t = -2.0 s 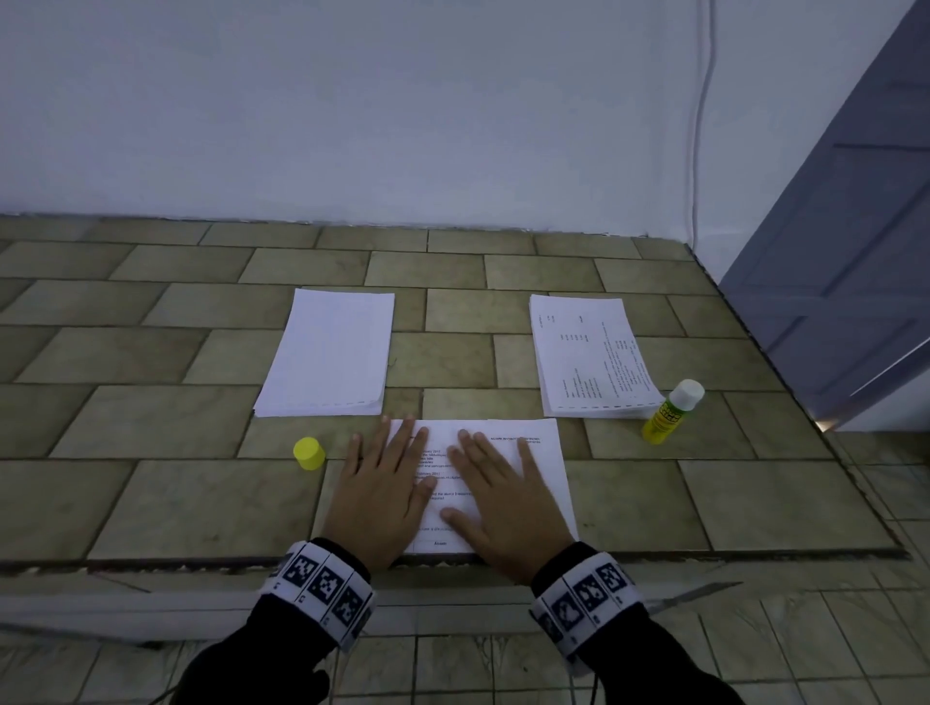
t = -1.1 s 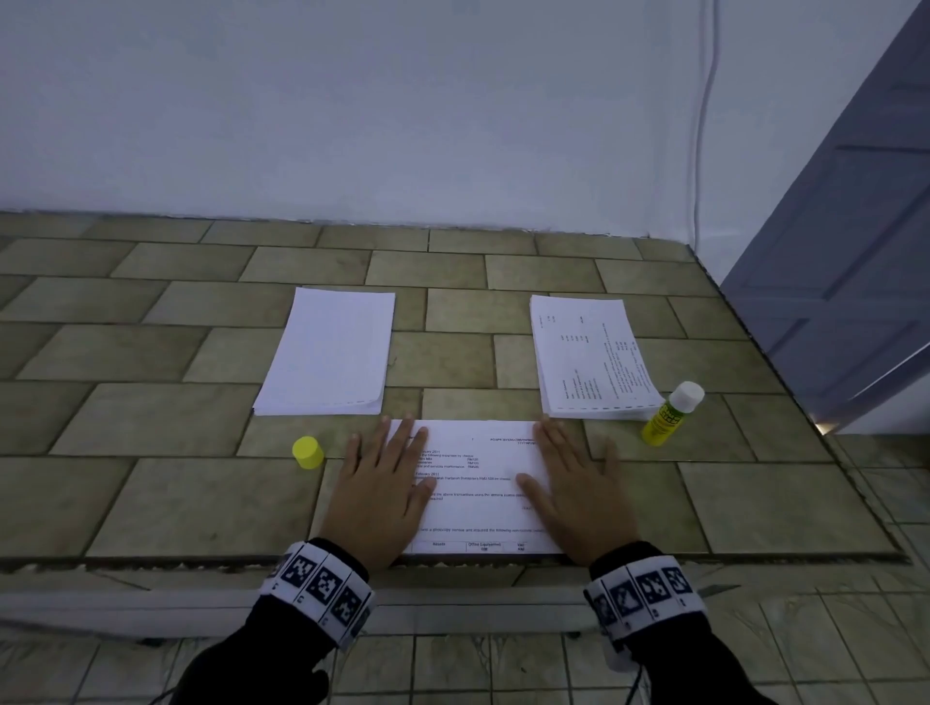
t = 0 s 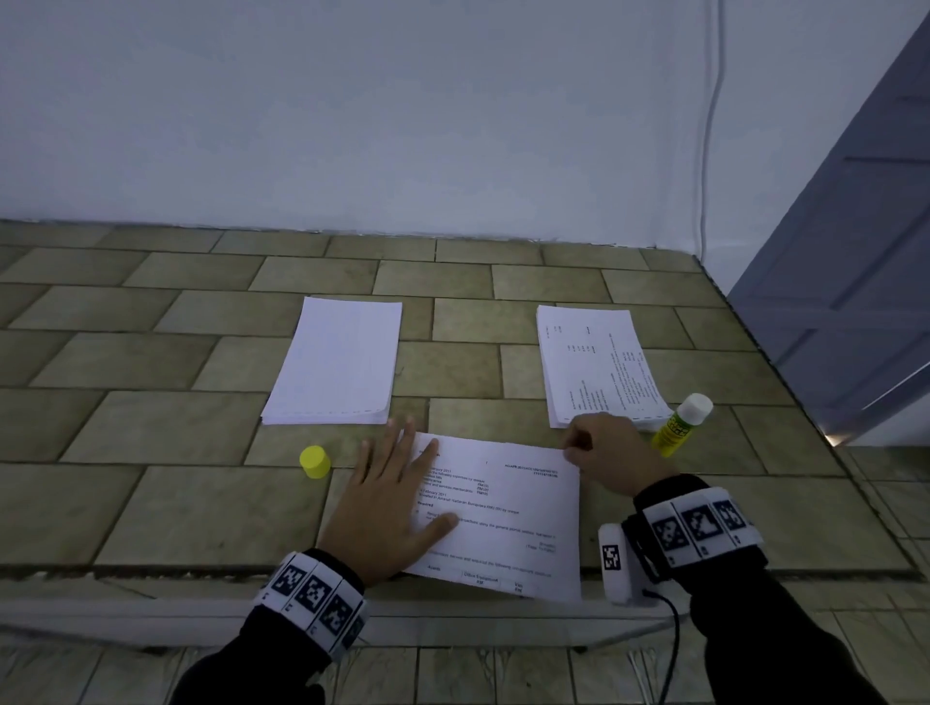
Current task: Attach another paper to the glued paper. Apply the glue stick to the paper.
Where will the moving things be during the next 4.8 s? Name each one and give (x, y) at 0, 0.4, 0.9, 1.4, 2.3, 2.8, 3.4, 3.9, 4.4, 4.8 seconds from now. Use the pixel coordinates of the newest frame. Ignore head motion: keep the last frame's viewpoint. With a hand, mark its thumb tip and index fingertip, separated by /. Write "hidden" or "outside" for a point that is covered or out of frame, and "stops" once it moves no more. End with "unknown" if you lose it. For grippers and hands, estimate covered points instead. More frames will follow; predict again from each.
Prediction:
yellow glue stick: (682, 424) (682, 424) (682, 424) (682, 424) (682, 424) (668, 422) (604, 430) (515, 416) (427, 420) (482, 421)
printed sheet with a table: (491, 515) (497, 400) (469, 371) stops
blank perforated sheet: (339, 360) (339, 360) (339, 360) (339, 360) (343, 356) (405, 314) (509, 506) (490, 516) stops
left hand: (456, 510)/(434, 436) (452, 499)/(430, 429) (449, 500)/(435, 445) (451, 503)/(437, 445) (369, 404)/(334, 382) (394, 367)/(376, 336) (429, 558)/(471, 492) (446, 518)/(414, 435) stops
right hand: (569, 444)/(567, 449) (582, 392)/(581, 382) (515, 414)/(522, 400) (515, 408)/(522, 396) (659, 402)/(714, 398) (656, 433)/(674, 412) (594, 431)/(602, 411) (500, 426)/(509, 393) (421, 434)/(433, 425) (469, 431)/(484, 423)

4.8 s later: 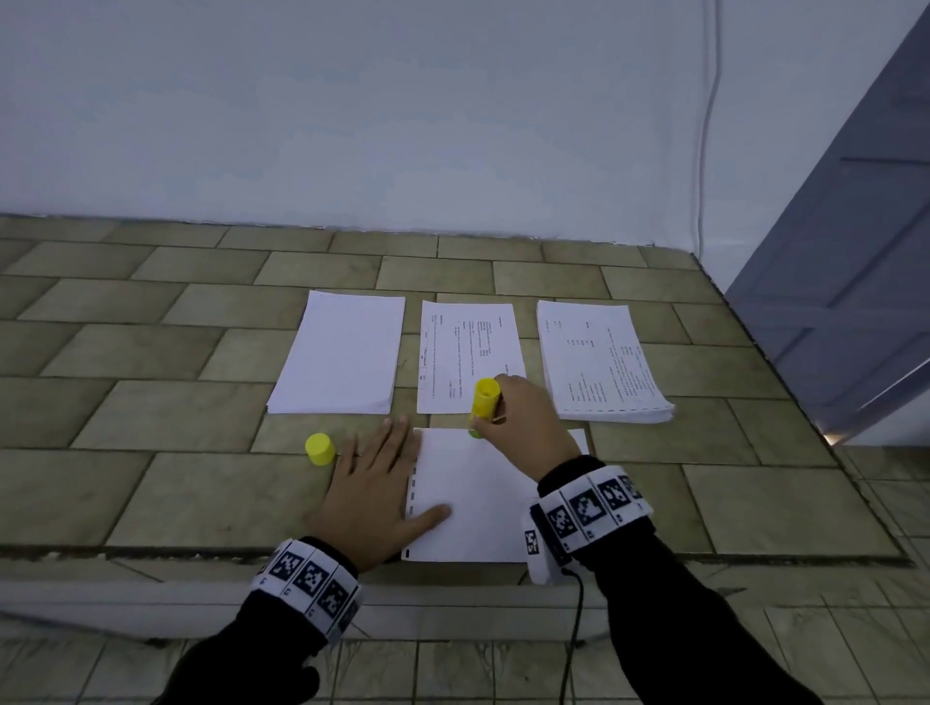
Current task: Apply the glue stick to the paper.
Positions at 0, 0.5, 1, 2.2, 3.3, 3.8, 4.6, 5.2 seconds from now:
yellow glue stick: (484, 407) (586, 403) (427, 449) (469, 471) (610, 483) (444, 502) (489, 441) (508, 439)
left hand: (447, 503)/(416, 426) (451, 511)/(415, 427) (455, 515)/(421, 426) (440, 488)/(415, 425) (419, 477)/(412, 423) stops
right hand: (471, 420)/(485, 411) (574, 409)/(586, 406) (414, 462)/(421, 437) (448, 482)/(456, 464) (593, 499)/(594, 482) (432, 521)/(438, 498) (482, 458)/(488, 444) (503, 456)/(503, 440)

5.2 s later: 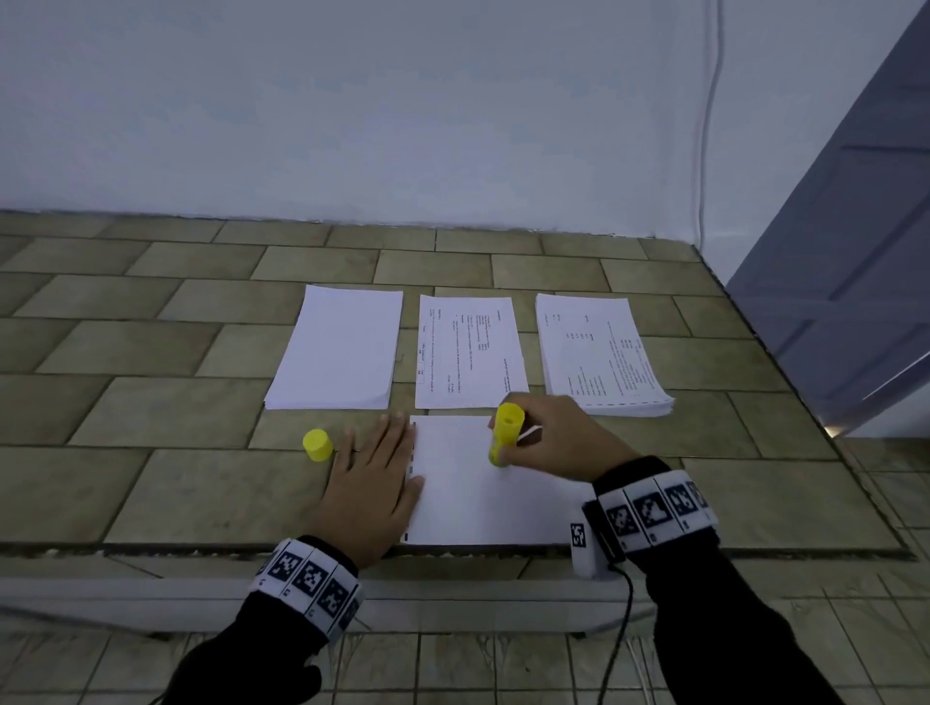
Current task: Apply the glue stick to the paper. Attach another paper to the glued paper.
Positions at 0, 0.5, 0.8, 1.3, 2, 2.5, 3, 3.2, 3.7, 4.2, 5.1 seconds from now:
yellow glue stick: (506, 433) (546, 434) (589, 479) (583, 399) (643, 416) (696, 406) stops
printed sheet with text columns: (597, 350) (597, 350) (597, 350) (597, 350) (597, 350) (597, 350) (597, 350) (597, 350) (594, 348) (576, 348) (503, 451)
left hand: (418, 472)/(408, 418) (417, 473)/(411, 420) (417, 473)/(409, 427) (417, 472)/(411, 423) (414, 472)/(408, 429) (409, 463)/(407, 435) (413, 474)/(407, 422) (408, 475)/(405, 431) (408, 475)/(404, 430) (412, 474)/(408, 418) (425, 453)/(424, 407)
right hand: (501, 451)/(500, 435) (535, 452)/(539, 439) (572, 496)/(568, 473) (574, 416)/(575, 404) (633, 417)/(648, 406) (676, 417)/(703, 410) (595, 396)/(605, 394) (572, 386)/(604, 376) (558, 398)/(604, 374) (564, 384)/(587, 378) (563, 481)/(551, 438)

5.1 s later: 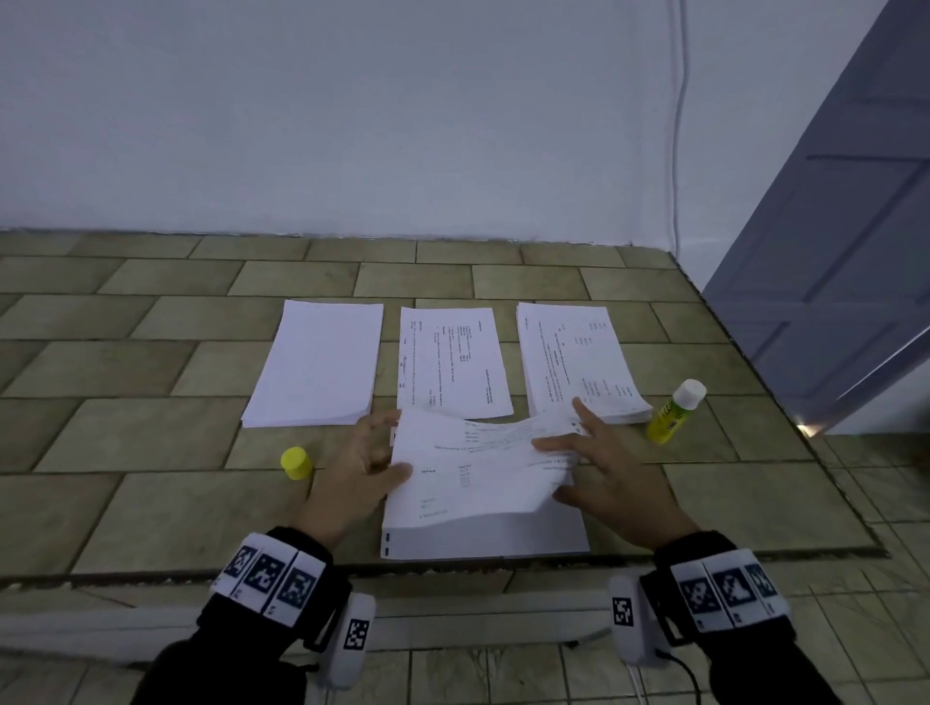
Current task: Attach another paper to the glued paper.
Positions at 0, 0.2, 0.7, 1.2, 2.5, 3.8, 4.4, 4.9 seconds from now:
printed sheet with text columns: (482, 465) (478, 459) (483, 481) (483, 486) (483, 489) (476, 494) stops
left hand: (407, 468)/(406, 421) (401, 461)/(385, 413) (412, 470)/(417, 454) (407, 486)/(412, 461) (407, 491)/(411, 466) (427, 471)/(409, 446) stops
right hand: (546, 492)/(532, 449) (570, 470)/(556, 440) (562, 490)/(556, 467) (563, 506)/(557, 476) (565, 516)/(558, 480) (440, 490)/(459, 475) (508, 473)/(528, 450) (532, 493)/(537, 432)

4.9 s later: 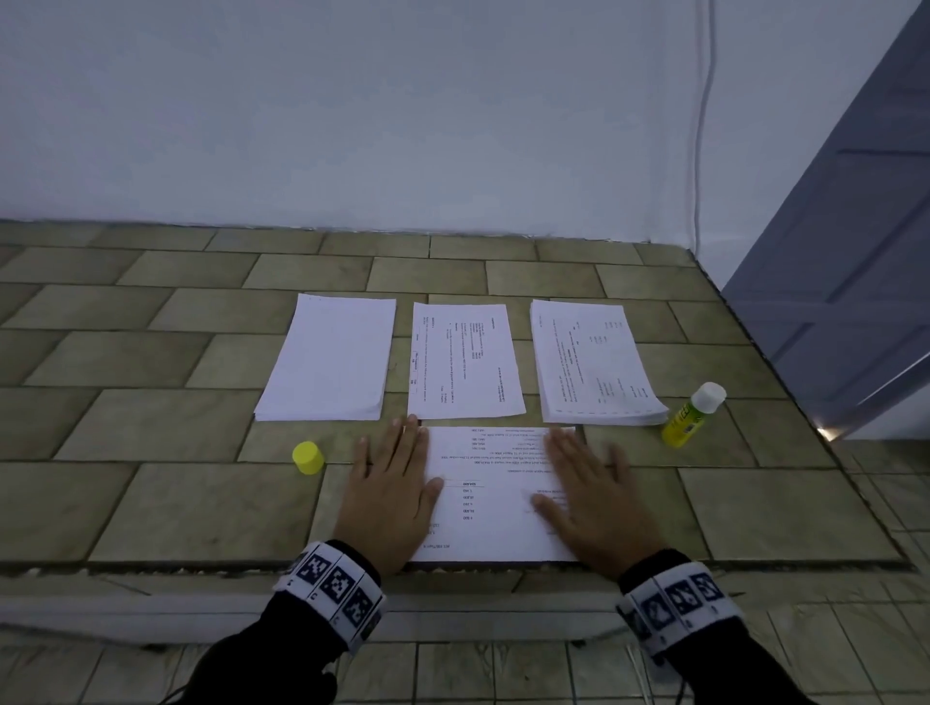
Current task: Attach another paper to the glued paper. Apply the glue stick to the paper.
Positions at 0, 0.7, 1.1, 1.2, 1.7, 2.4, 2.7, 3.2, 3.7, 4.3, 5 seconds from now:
yellow glue stick: (693, 414) (693, 414) (693, 414) (693, 414) (693, 414) (693, 414) (693, 414) (693, 414) (693, 414) (687, 416) (644, 418)
printed sheet with text columns: (487, 493) (487, 493) (497, 500) (498, 506) (503, 512) (484, 363) (464, 359) stops
blank perforated sheet: (331, 358) (331, 358) (331, 358) (331, 358) (331, 358) (331, 358) (331, 358) (331, 358) (335, 347) (332, 350) (498, 478)
left hand: (436, 474)/(419, 439) (437, 471)/(420, 444) (444, 474)/(425, 445) (450, 482)/(433, 435) (451, 489)/(439, 435) (452, 494)/(437, 441) (452, 492)/(438, 437) (444, 487)/(435, 431) (363, 368)/(323, 355) (345, 357)/(322, 344) (446, 540)/(463, 484)
right hand: (544, 494)/(549, 432) (537, 482)/(540, 428) (580, 449)/(584, 435) (579, 452)/(575, 424) (578, 444)/(575, 450) (533, 381)/(536, 369) (511, 389)/(516, 376) (533, 355)/(539, 351) (687, 380)/(758, 367) (678, 415)/(703, 402) (632, 419)/(655, 392)

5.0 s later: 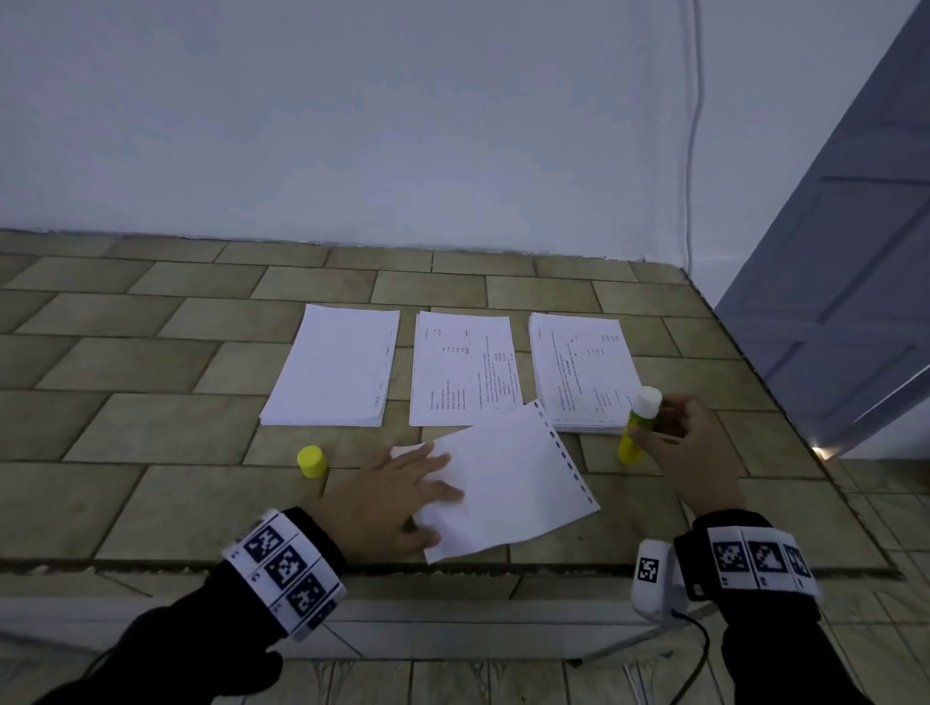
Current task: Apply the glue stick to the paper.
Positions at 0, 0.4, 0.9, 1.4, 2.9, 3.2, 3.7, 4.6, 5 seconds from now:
yellow glue stick: (638, 426) (578, 438) (482, 431) (418, 418) (418, 456) (504, 456) (506, 480) (583, 507) (440, 513)
blank perforated sheet: (497, 481) (493, 496) (485, 518) stops
left hand: (446, 541)/(462, 489) (431, 535)/(440, 458) (424, 511)/(411, 443) (424, 508)/(402, 442) (435, 528)/(404, 443) (433, 522)/(401, 446) (401, 482)/(400, 449) (399, 480)/(394, 460) (403, 482)/(397, 457)
right hand: (627, 427)/(649, 402) (561, 435)/(574, 409) (469, 440)/(477, 415) (412, 429)/(417, 400) (407, 474)/(415, 441) (492, 467)/(502, 454) (490, 498)/(501, 487) (563, 531)/(566, 513) (426, 538)/(433, 515)

